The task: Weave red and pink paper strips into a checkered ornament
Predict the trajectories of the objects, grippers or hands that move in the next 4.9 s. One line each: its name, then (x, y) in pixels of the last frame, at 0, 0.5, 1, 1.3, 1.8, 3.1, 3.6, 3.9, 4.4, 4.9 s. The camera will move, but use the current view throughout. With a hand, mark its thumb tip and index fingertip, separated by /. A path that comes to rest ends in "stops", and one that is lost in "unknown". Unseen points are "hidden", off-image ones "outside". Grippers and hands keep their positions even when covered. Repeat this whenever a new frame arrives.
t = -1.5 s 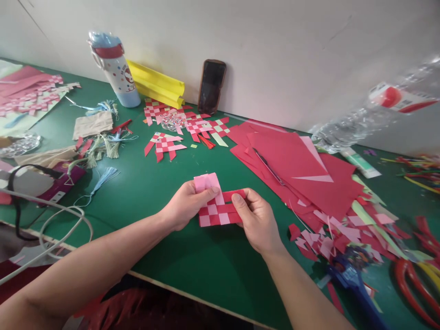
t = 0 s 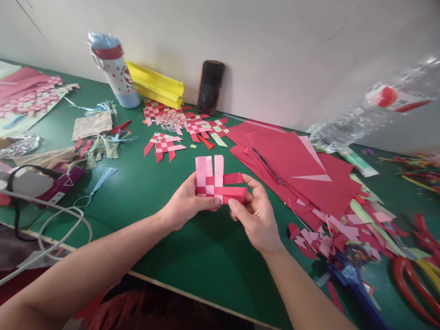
red and pink woven paper piece: (216, 186) (226, 207) (221, 212) (221, 213) (219, 203) (214, 201) (218, 197) (217, 197) (212, 189) (218, 207)
left hand: (225, 199)/(216, 182) (226, 225)/(225, 197) (227, 202)/(226, 204) (227, 204)/(225, 207) (225, 202)/(221, 196) (218, 189)/(212, 194) (224, 195)/(219, 188) (223, 201)/(216, 190) (217, 194)/(212, 183) (223, 216)/(224, 199)
right hand: (230, 198)/(239, 178) (241, 193)/(237, 189) (229, 201)/(231, 208) (229, 200)/(232, 208) (230, 200)/(228, 205) (225, 205)/(224, 201) (230, 199)/(231, 200) (228, 200)/(231, 200) (242, 199)/(246, 175) (229, 226)/(212, 226)

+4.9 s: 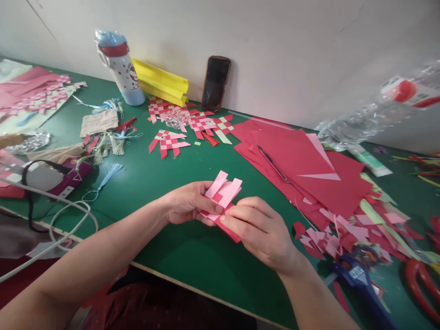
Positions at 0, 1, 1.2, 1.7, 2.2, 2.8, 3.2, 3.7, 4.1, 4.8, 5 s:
red and pink woven paper piece: (223, 204) (232, 194) (232, 194) (229, 198) (231, 223) (232, 201) (231, 199) (234, 218) (236, 217) (236, 226) (236, 216)
left hand: (228, 212)/(229, 196) (237, 211)/(229, 192) (238, 212)/(232, 194) (233, 206)/(230, 206) (229, 227)/(220, 224) (229, 209)/(224, 214) (226, 203)/(223, 208) (233, 223)/(224, 227) (234, 204)/(226, 221) (228, 212)/(221, 226) (229, 205)/(222, 223)
right hand: (233, 223)/(217, 222) (248, 186)/(249, 188) (250, 186)/(250, 187) (254, 184)/(249, 184) (231, 200)/(233, 206) (231, 210)/(229, 209) (229, 209)/(234, 216) (232, 207)/(235, 208) (236, 200)/(239, 203) (229, 208)/(230, 210) (236, 201)/(235, 196)

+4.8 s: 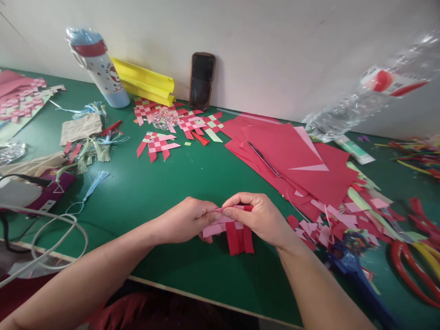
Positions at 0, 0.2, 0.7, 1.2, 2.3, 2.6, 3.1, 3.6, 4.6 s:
red and pink woven paper piece: (230, 226) (229, 216) (229, 209) (228, 206) (230, 205) (230, 209) (228, 232) (230, 229) (228, 201)
left hand: (221, 212)/(215, 228) (222, 206)/(216, 224) (221, 200)/(218, 220) (223, 197)/(220, 217) (224, 199)/(218, 220) (223, 202)/(219, 222) (222, 218)/(205, 234) (223, 214)/(208, 232) (224, 199)/(217, 207)
right hand: (221, 209)/(224, 210) (229, 200)/(228, 195) (241, 186)/(236, 191) (239, 189)/(235, 191) (229, 199)/(226, 200) (237, 190)/(236, 197) (225, 212)/(224, 208) (225, 208)/(227, 215) (238, 188)/(233, 195)

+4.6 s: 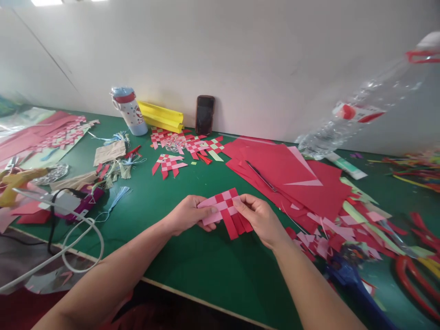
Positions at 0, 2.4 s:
red and pink woven paper piece: (226, 211) (192, 250)
left hand: (223, 208)/(218, 216) (190, 245)/(191, 231)
right hand: (234, 199)/(231, 206) (214, 254)/(214, 255)

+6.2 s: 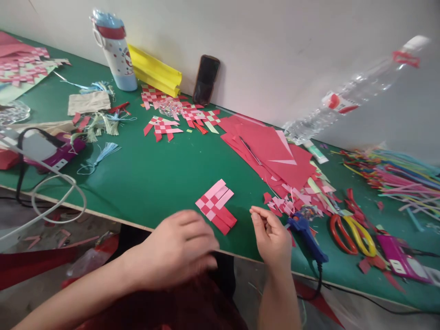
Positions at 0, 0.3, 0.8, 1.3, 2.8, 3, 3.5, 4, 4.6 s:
blue hot glue gun: (304, 233) (304, 233) (304, 233) (303, 231) (299, 236) (303, 241) (304, 250) (304, 250) (335, 264)
pale green paper scrap: hidden hidden hidden hidden (269, 206) (271, 210) (303, 231) (292, 206) (288, 220)
left hand: (210, 251)/(216, 239) (206, 237)/(215, 215) (207, 243)/(214, 216) (205, 248)/(214, 217) (269, 212)/(277, 202) (273, 200)/(272, 205) (303, 230)/(312, 231) (303, 206)/(293, 206) (299, 211)/(275, 212)
right hand: (255, 216)/(251, 211) (236, 227)/(231, 214) (222, 228)/(216, 218) (304, 237)/(308, 230) (297, 246)/(287, 248) (301, 251)/(290, 254) (300, 259)/(288, 256) (308, 268)/(292, 259) (341, 285)/(320, 274)

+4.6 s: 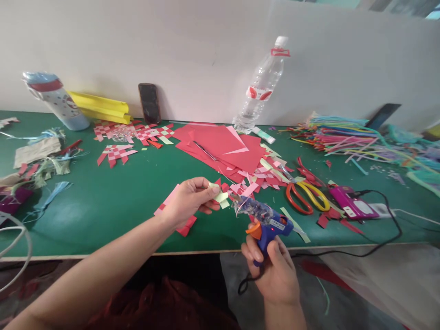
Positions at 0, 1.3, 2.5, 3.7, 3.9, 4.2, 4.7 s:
blue hot glue gun: (264, 223) (249, 223) (252, 231) (251, 235) (257, 235) stops
pale green paper scrap: (221, 198) (218, 195) hidden hidden (214, 199) (220, 208) hidden
left hand: (223, 186)/(213, 194) (221, 195)/(213, 203) (218, 204)/(225, 212) (216, 203)/(222, 214) (213, 190)/(218, 196) (224, 198)/(227, 207) (224, 213)/(231, 211)
right hand: (272, 239)/(259, 236) (242, 238)/(236, 241) (248, 248)/(243, 251) (251, 256)/(245, 262) (260, 254)/(250, 259) (257, 253)/(250, 261) (256, 253)/(250, 260)

